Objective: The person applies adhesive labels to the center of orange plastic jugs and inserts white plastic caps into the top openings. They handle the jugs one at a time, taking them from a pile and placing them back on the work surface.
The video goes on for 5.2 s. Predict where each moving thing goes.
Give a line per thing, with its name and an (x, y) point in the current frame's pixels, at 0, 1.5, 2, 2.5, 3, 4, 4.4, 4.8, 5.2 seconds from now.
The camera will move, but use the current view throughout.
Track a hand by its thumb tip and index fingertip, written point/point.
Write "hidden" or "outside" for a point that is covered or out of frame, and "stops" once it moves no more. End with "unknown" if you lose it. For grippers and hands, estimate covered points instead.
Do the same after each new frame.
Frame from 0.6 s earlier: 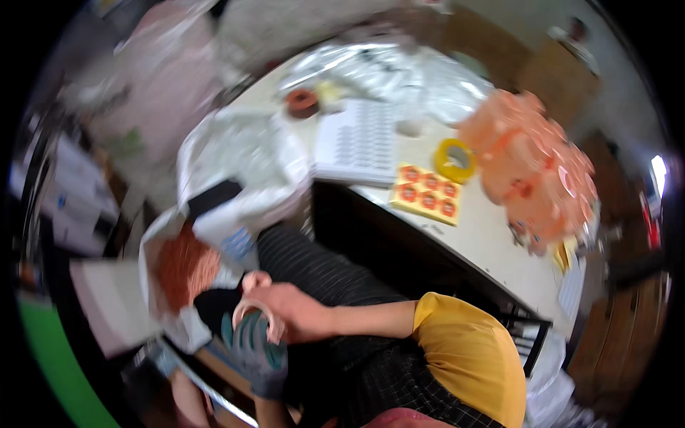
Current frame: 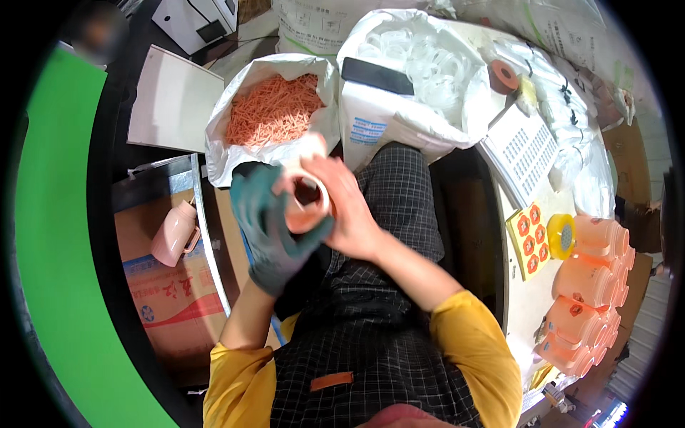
orange plastic jug: (307, 199) (341, 224) (341, 202) (359, 208) (367, 220) (379, 247) (361, 225) (356, 231) (363, 228)
small blue and white adhesive label: hidden hidden hidden hidden hidden (381, 211) (317, 198) (315, 207) (329, 193)
left hand: (330, 213)/(292, 178) (361, 225)/(355, 195) (344, 219)/(334, 193) (351, 205)/(355, 191) (363, 133)/(358, 113) (372, 219)/(368, 213) (303, 206)/(299, 196) (301, 210)/(297, 206) (296, 220)/(276, 195)
right hand: (306, 220)/(309, 164) (340, 222)/(353, 199) (336, 240)/(343, 214) (354, 248)/(365, 232) (395, 162)/(415, 139) (436, 250)/(416, 243) (379, 296)/(408, 230) (372, 295)/(394, 242) (397, 292)/(416, 226)

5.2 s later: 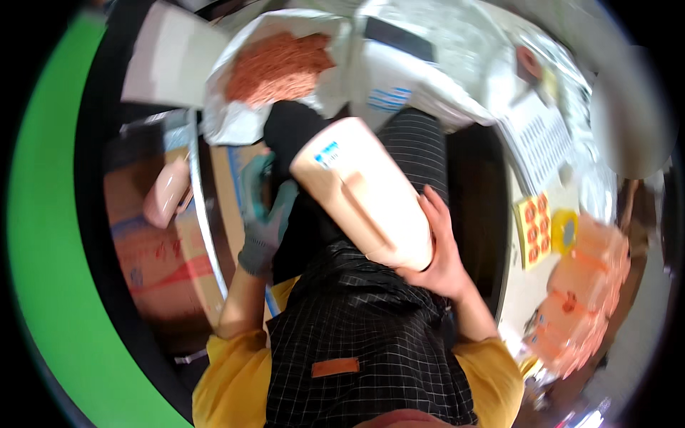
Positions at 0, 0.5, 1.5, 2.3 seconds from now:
left hand: (290, 184)/(270, 157) (368, 225)/(368, 187) (492, 183)/(512, 148) (498, 181)/(513, 147)
right hand: (396, 264)/(420, 195) (376, 145)/(385, 127) (536, 157)/(544, 155) (546, 130)/(548, 120)

